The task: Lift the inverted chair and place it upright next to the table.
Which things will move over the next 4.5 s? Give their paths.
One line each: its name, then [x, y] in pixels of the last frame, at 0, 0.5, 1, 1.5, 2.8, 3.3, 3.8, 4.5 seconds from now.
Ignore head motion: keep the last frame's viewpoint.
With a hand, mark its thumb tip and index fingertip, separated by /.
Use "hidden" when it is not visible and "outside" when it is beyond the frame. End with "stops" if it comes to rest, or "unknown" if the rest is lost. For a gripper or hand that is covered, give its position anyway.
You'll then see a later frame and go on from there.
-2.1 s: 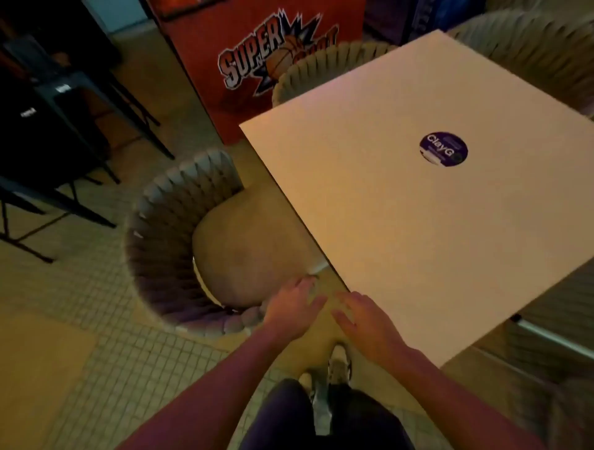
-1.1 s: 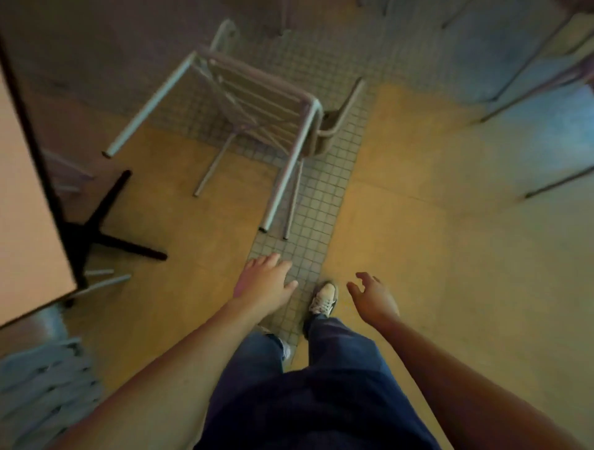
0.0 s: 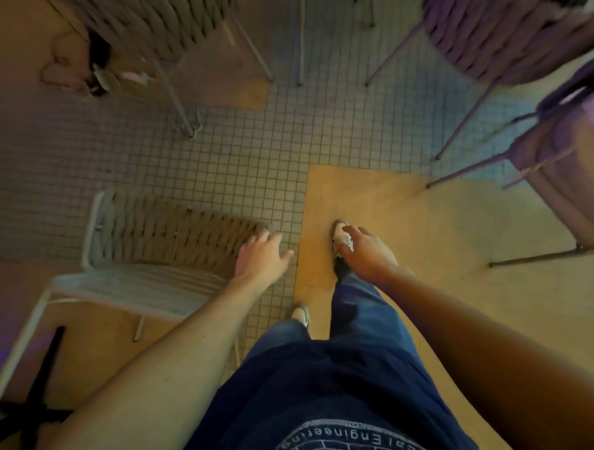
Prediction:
woven chair with bare slatted seat: [153, 274] [153, 274] [153, 274] [153, 274] hidden [201, 271] [168, 276] [115, 323]
left hand: [293, 247]/[280, 228] [222, 150]/[225, 159] [161, 163]/[171, 173] [179, 179]/[185, 174] unknown
right hand: [340, 240]/[344, 226] [304, 99]/[304, 107] [187, 58]/[194, 66] [131, 100]/[142, 102] unknown

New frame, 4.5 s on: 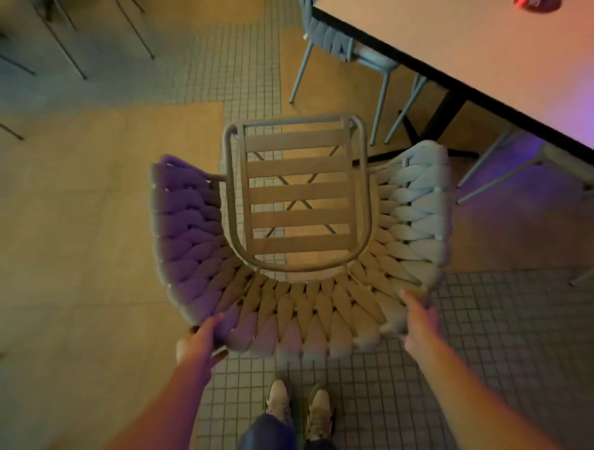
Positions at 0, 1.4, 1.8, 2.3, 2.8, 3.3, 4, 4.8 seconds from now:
woven chair with bare slatted seat: [300, 241] [298, 175] [298, 169] [316, 181] [345, 191] [355, 192] [356, 195] [357, 197]
left hand: [222, 315]/[216, 319] [198, 161]/[179, 166] [196, 160]/[185, 167] [223, 149]/[211, 155] [270, 131]/[256, 134] [288, 127]/[277, 124] stops
right hand: [400, 289]/[410, 293] [394, 145]/[414, 137] [396, 144]/[416, 135] [429, 184]/[456, 182] [459, 233]/[489, 233] [471, 245]/[505, 248] [473, 245]/[506, 248] [474, 249]/[510, 253]

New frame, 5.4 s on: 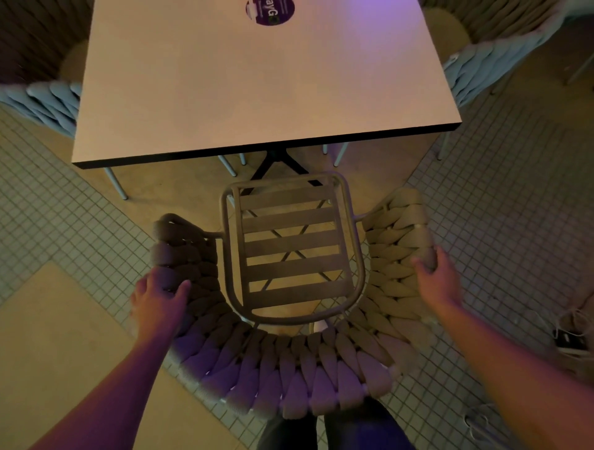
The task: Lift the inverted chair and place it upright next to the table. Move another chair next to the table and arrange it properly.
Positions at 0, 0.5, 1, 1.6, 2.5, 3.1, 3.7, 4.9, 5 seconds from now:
woven chair with bare slatted seat: [292, 289] [484, 58] stops
woven chair with seat cushion: [478, 46] [478, 46] [478, 46] [478, 46] [478, 46] [478, 46] [466, 12] [464, 16] [465, 19]
left hand: [187, 283]/[163, 273] [309, 268]/[289, 248] [534, 229]/[503, 219] outside/[564, 104] outside [546, 4]/[537, 26] [532, 34]/[530, 38] [518, 39]/[514, 59] [520, 42]/[518, 60]
right hand: [413, 256]/[431, 245] [472, 246]/[480, 230] outside outside outside outside outside outside outside

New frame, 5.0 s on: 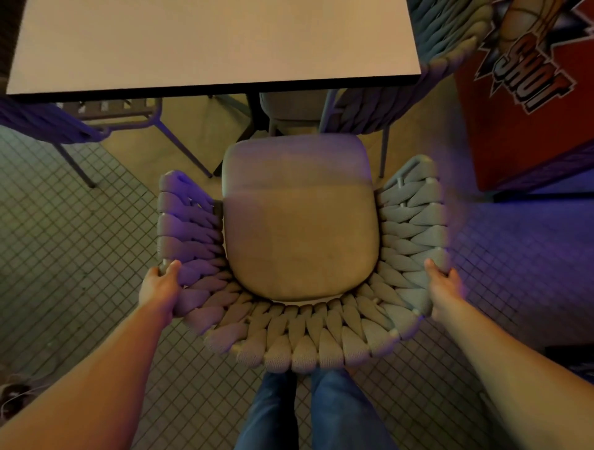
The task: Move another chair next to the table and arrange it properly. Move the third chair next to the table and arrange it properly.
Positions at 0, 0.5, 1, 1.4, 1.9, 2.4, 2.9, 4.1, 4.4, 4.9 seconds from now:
woven chair with seat cushion: [302, 251] [269, 264] [260, 264] [260, 265] [263, 262] [263, 256] [265, 256] [282, 239] stops
left hand: [179, 258]/[176, 270] [132, 269]/[131, 283] [110, 268]/[113, 282] [118, 276]/[115, 282] [120, 279]/[114, 284] [122, 272]/[119, 277] [122, 269]/[119, 274] [52, 263]/[52, 263] outside outside
right hand: [427, 257]/[435, 266] [381, 272]/[385, 277] [362, 278]/[366, 283] [362, 277]/[372, 282] [362, 278]/[369, 285] [362, 270]/[367, 276] [364, 270]/[368, 276] [274, 243]/[292, 239] [70, 203]/[96, 198] outside

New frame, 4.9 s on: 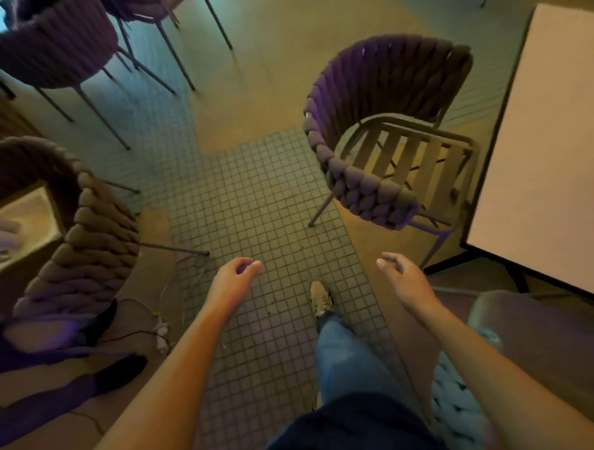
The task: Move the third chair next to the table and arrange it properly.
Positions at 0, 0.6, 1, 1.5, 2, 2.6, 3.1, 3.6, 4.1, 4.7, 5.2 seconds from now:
left hand: [258, 260]/[257, 259] [198, 93]/[197, 100] [206, 22]/[205, 31] outside outside outside outside outside outside outside outside
right hand: [378, 259]/[378, 255] [270, 78]/[273, 83] [263, 20]/[268, 27] outside outside outside outside outside outside outside outside/[591, 2]

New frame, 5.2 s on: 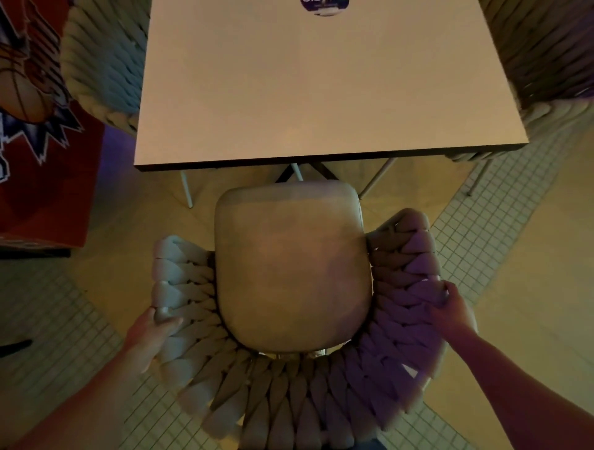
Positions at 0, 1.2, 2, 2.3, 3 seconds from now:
woven chair with seat cushion: [295, 306] [332, 295] stops
left hand: [183, 320]/[173, 317] [235, 294]/[220, 288] [235, 299]/[219, 294] [235, 300]/[223, 300] [231, 311]/[219, 312]
right hand: [423, 307]/[438, 286] [466, 297]/[481, 279] [465, 296]/[482, 279] [467, 295]/[483, 278] [448, 290]/[457, 263]

